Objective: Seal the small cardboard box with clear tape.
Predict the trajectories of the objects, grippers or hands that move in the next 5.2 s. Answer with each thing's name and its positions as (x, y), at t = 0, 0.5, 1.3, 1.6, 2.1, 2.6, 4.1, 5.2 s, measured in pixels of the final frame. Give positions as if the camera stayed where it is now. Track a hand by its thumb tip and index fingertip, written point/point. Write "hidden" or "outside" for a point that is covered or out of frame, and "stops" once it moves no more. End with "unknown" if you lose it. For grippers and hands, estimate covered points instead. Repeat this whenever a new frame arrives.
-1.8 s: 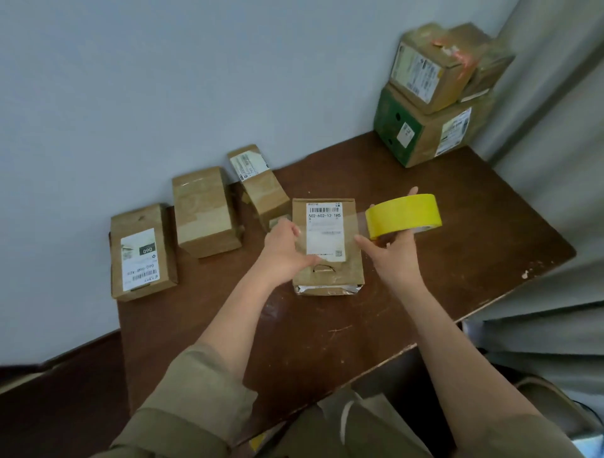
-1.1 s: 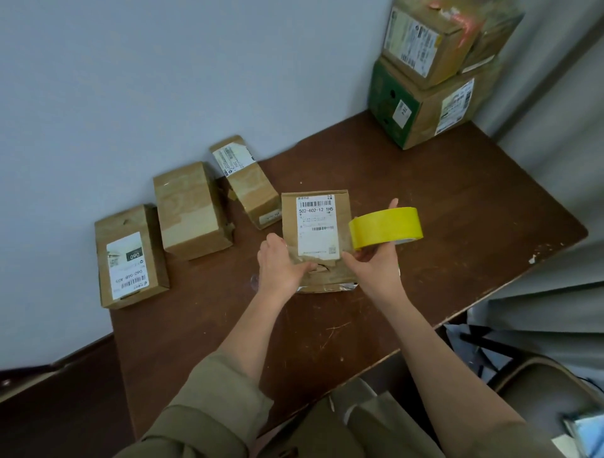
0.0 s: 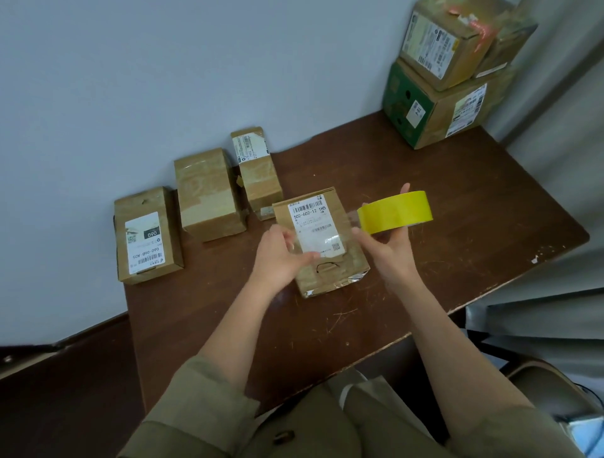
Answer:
yellowish roll of clear tape: (394, 212) (396, 226) (394, 214) (394, 219) (404, 222) (399, 233) (392, 239) (392, 240)
left hand: (317, 253)/(293, 237) (288, 250)/(290, 255) (275, 230)/(278, 237) (279, 234)/(281, 241) (275, 247)/(276, 255) (274, 263)/(274, 269) (288, 268)/(286, 265) (328, 229)/(292, 215)
right hand: (351, 228)/(407, 189) (369, 216)/(381, 212) (367, 208)/(403, 188) (370, 207)/(388, 206) (371, 222)/(391, 208) (363, 237)/(379, 225) (357, 245)/(388, 216) (355, 246)/(365, 231)

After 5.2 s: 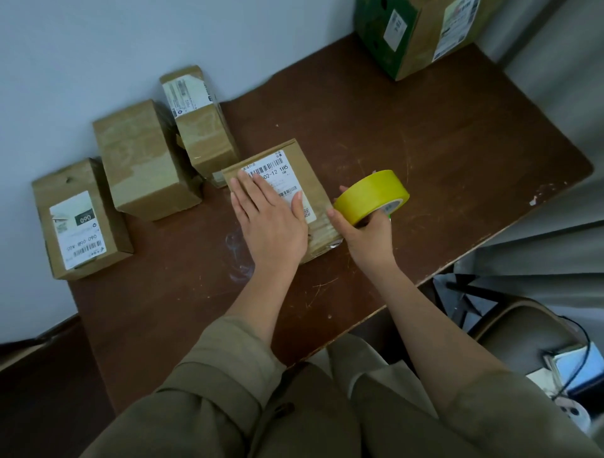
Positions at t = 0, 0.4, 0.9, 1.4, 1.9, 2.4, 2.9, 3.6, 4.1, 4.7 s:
small cardboard box with white shipping label: (283, 198) (281, 204) (281, 204) (282, 205) (286, 198) (277, 205) (278, 202) (242, 236) (230, 249) (230, 248)
yellowish roll of clear tape: (371, 197) (370, 198) (371, 198) (371, 198) (373, 200) (370, 200) (369, 198) (288, 210) (313, 191) (316, 193)
left hand: (295, 192)/(249, 178) (315, 225)/(249, 181) (311, 233)/(248, 182) (291, 234)/(247, 181) (281, 210)/(257, 167) (306, 182)/(290, 164) (321, 183)/(270, 141) (251, 205)/(175, 169) (220, 255)/(145, 219) (218, 255)/(147, 220)
right hand: (328, 210)/(339, 190) (327, 209)/(336, 211) (327, 207)/(340, 212) (326, 208)/(338, 212) (328, 208)/(339, 215) (329, 212)/(333, 210) (357, 189)/(353, 187) (252, 227)/(275, 164) (278, 191)/(279, 185) (269, 224)/(297, 211)

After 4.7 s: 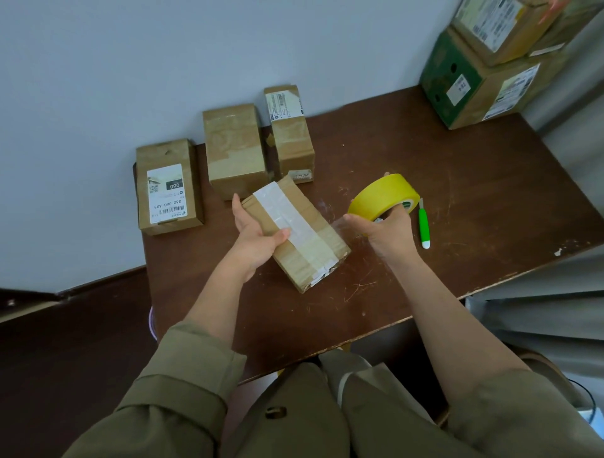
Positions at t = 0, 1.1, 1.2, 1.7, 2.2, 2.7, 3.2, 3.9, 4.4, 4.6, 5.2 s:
small cardboard box with white shipping label: (295, 232) (290, 221) (293, 225) (304, 226) (299, 228) (305, 227) (304, 222) (313, 224) stops
yellowish roll of clear tape: (383, 199) (370, 213) (369, 213) (373, 216) (342, 231) (355, 223) (359, 217) (406, 181) (408, 186) (406, 182) (405, 181)
left hand: (287, 235)/(235, 194) (349, 223)/(338, 194) (341, 217)/(317, 192) (317, 204)/(265, 177) (278, 229)/(236, 213) (293, 214)/(234, 219) (311, 241)/(300, 234) (306, 234)/(283, 235) (300, 235)/(300, 254) (301, 236)/(300, 259) (305, 234)/(301, 257)
right hand: (340, 216)/(361, 212) (338, 231)/(351, 233) (338, 230)/(354, 232) (364, 199)/(364, 206) (311, 247)/(314, 235) (321, 238)/(356, 190) (327, 226)/(360, 182) (368, 193)/(408, 152) (358, 213)/(394, 176) (359, 209)/(380, 188) (364, 209)/(387, 187)

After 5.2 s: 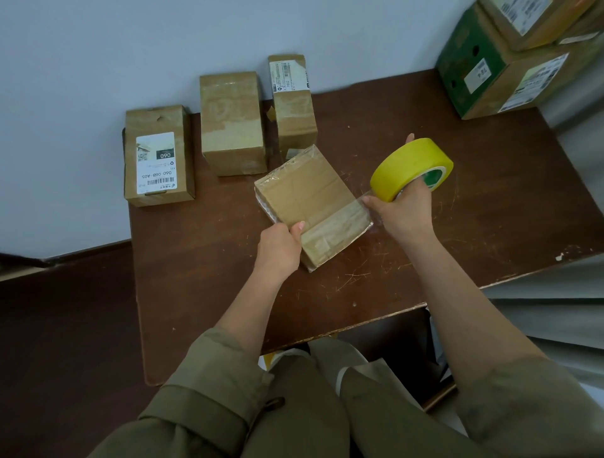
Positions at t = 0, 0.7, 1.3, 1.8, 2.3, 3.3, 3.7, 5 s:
small cardboard box with white shipping label: (312, 207) (312, 207) (311, 205) (312, 202) (311, 205) (306, 200) (304, 198) (287, 216)
yellowish roll of clear tape: (412, 169) (404, 175) (399, 185) (399, 186) (398, 186) (395, 191) (387, 199) (373, 194)
left hand: (300, 217)/(294, 241) (297, 220)/(293, 244) (294, 216)/(297, 244) (324, 230)/(293, 229) (318, 223)/(295, 232) (353, 190)/(346, 178) (347, 190)/(305, 156) (280, 212)/(255, 178)
right hand: (366, 196)/(392, 174) (361, 199)/(392, 172) (355, 203)/(379, 183) (356, 207)/(384, 187) (357, 206)/(382, 188) (356, 207)/(372, 195) (368, 188)/(372, 183) (336, 189)/(376, 152)

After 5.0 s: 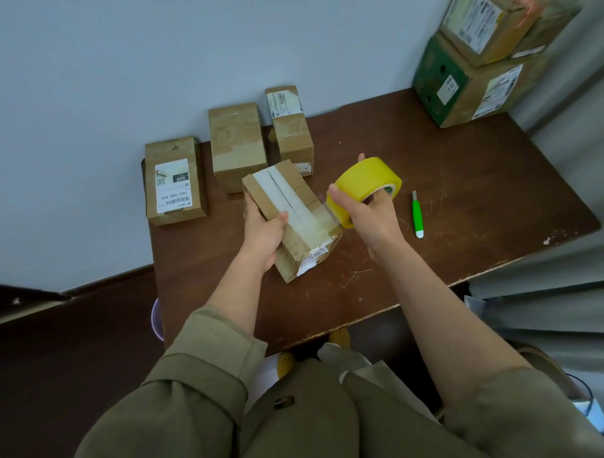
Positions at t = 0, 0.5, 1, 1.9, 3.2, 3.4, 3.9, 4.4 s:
small cardboard box with white shipping label: (292, 219) (289, 220) (285, 222) (278, 214) (296, 216) (296, 215) (301, 217) (303, 217)
yellowish roll of clear tape: (364, 190) (368, 195) (357, 205) (348, 206) (343, 209) (342, 208) (358, 154) (340, 160)
left hand: (286, 216)/(262, 188) (279, 221)/(259, 195) (275, 222)/(249, 201) (315, 199)/(265, 186) (333, 249)/(320, 203) (348, 247)/(328, 201) (350, 236)/(325, 193) (347, 198)/(351, 203)
right hand: (332, 187)/(363, 156) (334, 198)/(345, 200) (325, 209)/(336, 216) (322, 219)/(330, 221) (334, 202)/(327, 200) (331, 208)/(326, 203) (345, 171)/(343, 157) (343, 145)/(335, 159)

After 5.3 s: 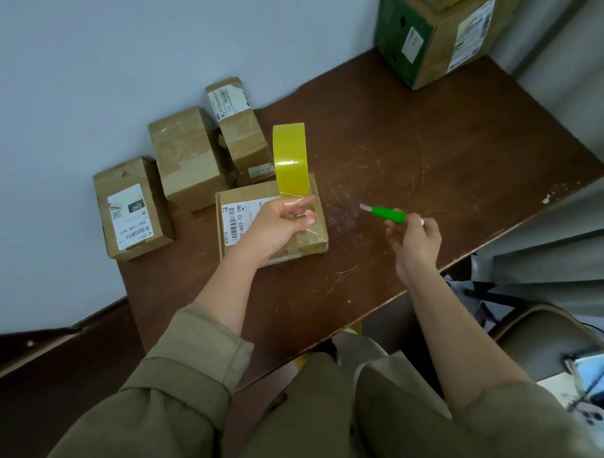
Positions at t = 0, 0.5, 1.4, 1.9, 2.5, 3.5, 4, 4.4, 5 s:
small cardboard box with white shipping label: (271, 220) (271, 220) (271, 220) (271, 220) (271, 220) (279, 236) (283, 241) stops
yellowish roll of clear tape: (291, 159) (289, 165) (291, 171) (291, 167) (281, 168) (264, 168) (267, 164) (295, 158) (357, 122)
green utility knife: (391, 214) (365, 252) (349, 273) (410, 254) (356, 257) stops
left hand: (312, 221)/(316, 206) (308, 228)/(323, 196) (318, 233)/(324, 203) (319, 231)/(327, 201) (317, 233)/(322, 194) (306, 207)/(312, 183) (307, 211)/(315, 183) (311, 211)/(329, 189) (327, 189)/(325, 178)
right hand: (407, 217)/(406, 220) (366, 239)/(365, 236) (343, 251)/(352, 260) (414, 231)/(420, 241) (370, 254)/(384, 240) (310, 241)/(326, 225) (326, 230)/(328, 228) (318, 128)/(326, 161) (342, 129)/(343, 119)

